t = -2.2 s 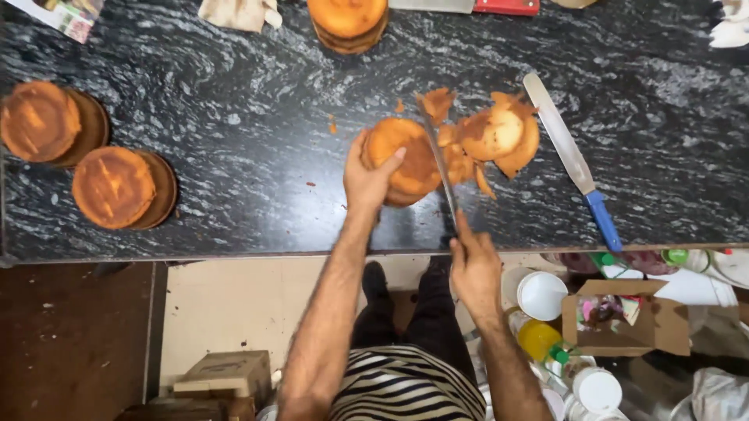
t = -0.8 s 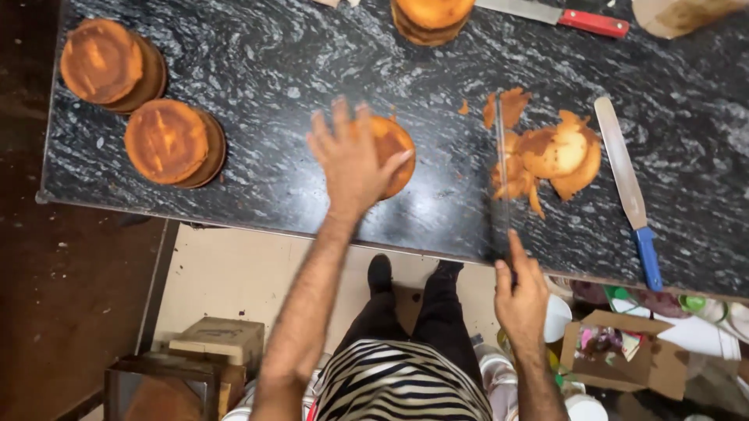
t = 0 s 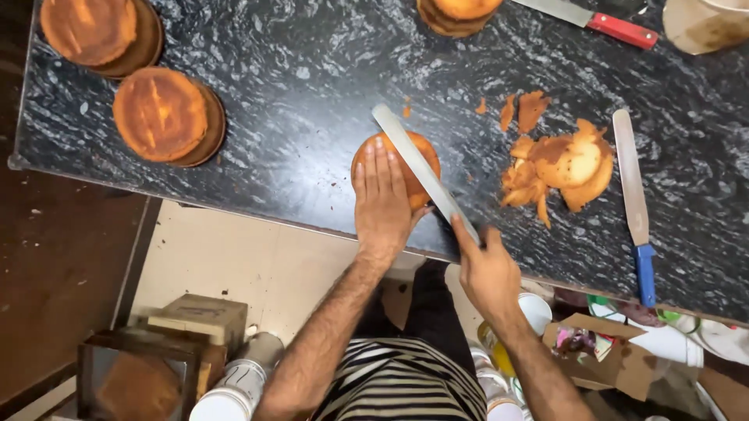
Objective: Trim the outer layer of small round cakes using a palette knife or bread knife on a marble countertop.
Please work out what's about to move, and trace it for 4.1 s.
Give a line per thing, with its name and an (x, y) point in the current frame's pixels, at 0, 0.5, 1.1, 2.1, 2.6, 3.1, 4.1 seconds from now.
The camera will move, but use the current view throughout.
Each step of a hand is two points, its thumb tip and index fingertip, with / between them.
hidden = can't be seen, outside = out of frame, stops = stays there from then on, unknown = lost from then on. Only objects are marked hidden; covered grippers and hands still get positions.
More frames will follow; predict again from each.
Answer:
small round cake: (397, 171) (395, 177) (393, 177) (386, 180) (383, 181) (379, 186) (375, 186)
long bread knife with dark handle: (434, 187) (502, 231) (448, 232) (436, 243) (436, 251) (431, 250) (429, 252)
left hand: (430, 210)/(389, 151) (460, 264)/(462, 194) (426, 150)/(402, 115) (403, 142)/(364, 137) (399, 145)/(363, 143) (395, 148)/(361, 144) (396, 152)/(362, 147)
right hand: (467, 249)/(454, 216) (498, 291)/(509, 258) (449, 273)/(457, 249) (440, 302)/(444, 286) (442, 313)/(446, 302) (437, 311)/(441, 298) (435, 313)/(438, 298)

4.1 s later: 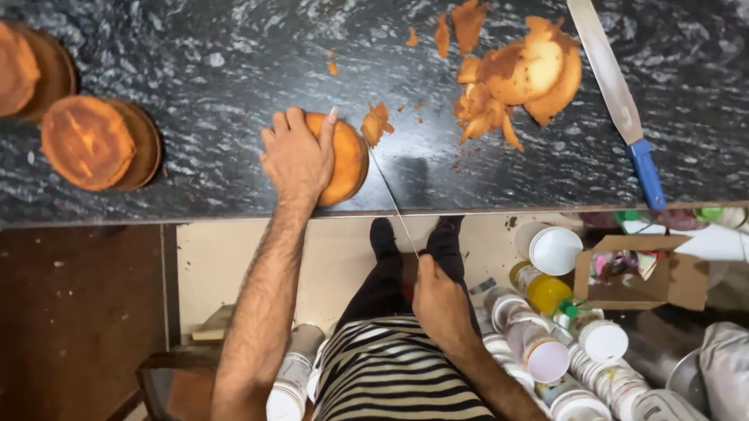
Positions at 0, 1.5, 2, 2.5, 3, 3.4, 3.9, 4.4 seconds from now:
small round cake: (329, 159) (323, 166) (318, 167) (316, 170) (320, 174) (312, 175) (318, 176) (311, 183)
long bread knife with dark handle: (399, 214) (389, 205) (383, 200) (371, 186) (371, 186) (357, 176) (366, 182) (460, 107)
left hand: (335, 118)/(302, 121) (327, 125)/(296, 129) (324, 123)/(294, 129) (329, 129)/(303, 128) (328, 131)/(299, 132) (325, 134)/(297, 130) (324, 134)/(291, 137) (447, 202)/(438, 144)
right hand: (417, 274)/(418, 259) (410, 264)/(412, 250) (409, 259)/(408, 245) (398, 248)/(398, 230) (399, 246)/(400, 234) (386, 240)/(387, 229) (392, 246)/(392, 234) (452, 179)/(475, 152)

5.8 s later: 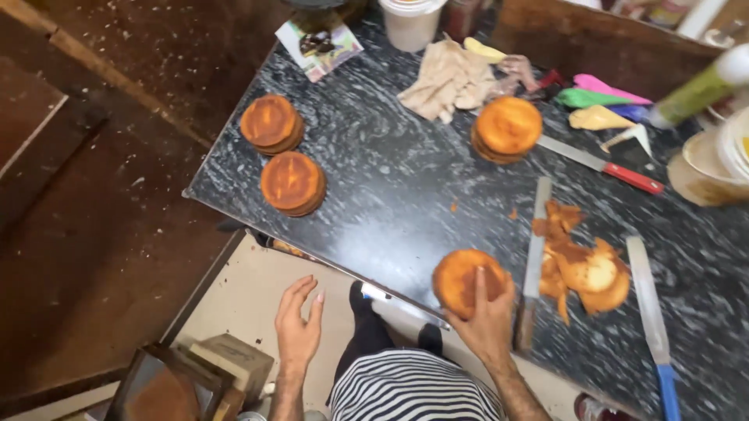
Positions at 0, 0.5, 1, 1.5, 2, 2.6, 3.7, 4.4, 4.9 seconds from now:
small round cake: (470, 284) (446, 144) (440, 128) stops
small round cake: (293, 184) (293, 184) (362, 173) (502, 228) (497, 234) (499, 235) (497, 234) (499, 236) (551, 246)
long bread knife with dark handle: (534, 263) (534, 263) (552, 245) (547, 284) (527, 242) (505, 255) (487, 251) (466, 297) (580, 309)
left hand: (320, 296)/(315, 282) (281, 215)/(273, 209) (376, 188)/(350, 170) (470, 270)/(512, 249) (460, 218)/(459, 207) (468, 216)/(462, 205) (456, 210)/(458, 203) (453, 213)/(451, 198) (510, 239)/(496, 213)
right hand: (441, 313)/(484, 267) (427, 162)/(459, 130) (535, 309)/(565, 290) (527, 343)/(522, 341) (519, 288)/(499, 297) (501, 305)/(485, 318) (482, 304)/(468, 320) (464, 356)/(455, 369) (573, 362)/(548, 363)

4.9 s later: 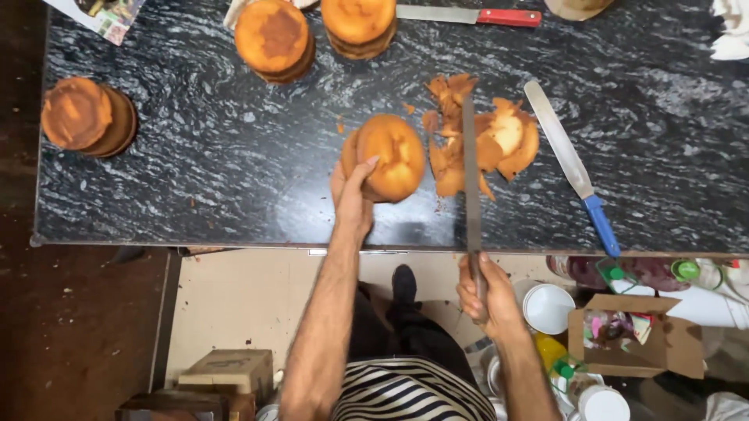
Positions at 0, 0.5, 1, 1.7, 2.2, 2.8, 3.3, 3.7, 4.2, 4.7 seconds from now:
small round cake: (385, 158) (365, 170) (357, 169) (358, 169) (356, 169) (358, 170) (360, 166) (358, 168) (351, 164) (357, 168)
long bread knife with dark handle: (473, 201) (434, 197) (397, 174) (383, 205) (377, 184) (369, 224) (358, 223) (359, 254) (486, 192) (389, 198)
left hand: (373, 160)/(361, 135) (366, 164)/(348, 140) (347, 151)/(339, 143) (348, 151)/(342, 143) (344, 152)/(340, 143) (323, 153)/(312, 134) (319, 160)/(311, 140) (301, 166)/(296, 148) (437, 202)/(427, 147) (380, 220)/(340, 143)
right hand: (485, 253)/(463, 264) (445, 254)/(435, 260) (412, 228)/(401, 246) (395, 253)/(384, 269) (390, 232)/(383, 250) (383, 272)/(377, 288) (372, 276)/(368, 291) (384, 309)/(381, 322) (490, 263)/(462, 270) (418, 257)/(413, 230)

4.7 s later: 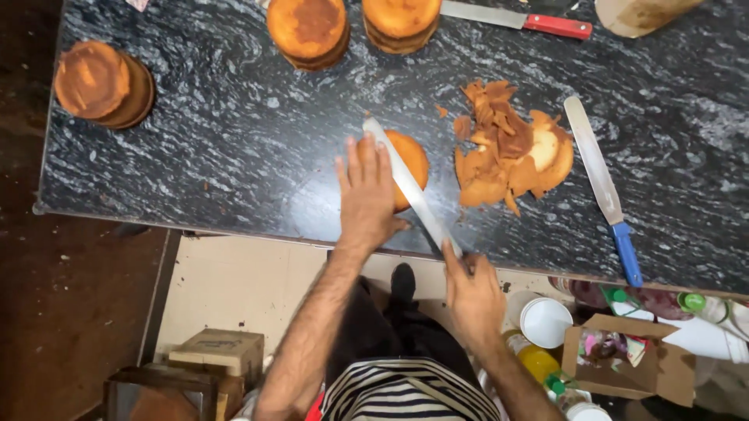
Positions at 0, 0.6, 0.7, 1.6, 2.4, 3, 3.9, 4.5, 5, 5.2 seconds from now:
small round cake: (391, 171) (394, 165) (393, 166) (395, 173) (396, 179) (394, 182) (384, 183) (384, 183) (381, 184) (392, 188)
long bread knife with dark handle: (420, 205) (411, 155) (423, 167) (434, 210) (443, 247) (434, 225) (433, 241) (435, 249) (432, 246) (430, 233)
left hand: (408, 227)/(376, 143) (429, 194)/(382, 143) (430, 192)/(383, 143) (421, 149)/(392, 133) (406, 145)/(372, 140) (410, 151)/(381, 135) (403, 150)/(372, 146) (392, 145)/(362, 150) (394, 149)/(365, 148) (403, 146)/(369, 133)
right hand: (445, 268)/(443, 240) (446, 224)/(445, 196) (457, 236)/(456, 207) (436, 269)/(446, 263) (442, 307)/(452, 299) (436, 284)/(446, 273) (435, 300)/(445, 295) (437, 311)/(447, 304) (434, 305)/(444, 294) (432, 289)/(441, 283)

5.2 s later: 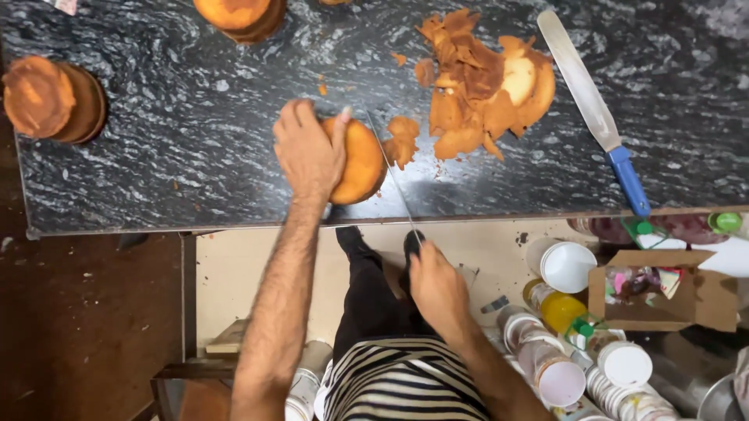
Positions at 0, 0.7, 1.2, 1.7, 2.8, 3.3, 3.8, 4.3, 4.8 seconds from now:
small round cake: (348, 160) (337, 159) (334, 162) (327, 165) (316, 167) (316, 168) (319, 166) (323, 164) (328, 150)
long bread knife with dark handle: (403, 200) (384, 171) (380, 169) (375, 182) (427, 154) (369, 220) (342, 215) (325, 208) (486, 234)
left hand: (348, 111)/(310, 103) (352, 127)/(321, 116) (354, 129)/(322, 120) (341, 126)/(312, 123) (298, 161)/(272, 150) (309, 156)/(279, 144) (307, 159)/(284, 143) (313, 159)/(273, 138) (319, 150)/(264, 141)
right hand: (413, 258)/(422, 251) (396, 235)/(408, 225) (393, 232)/(404, 223) (389, 243)/(399, 230) (422, 218)/(425, 224) (376, 265)/(372, 276) (354, 262)/(350, 275) (341, 247)/(342, 260) (537, 299)/(529, 286)

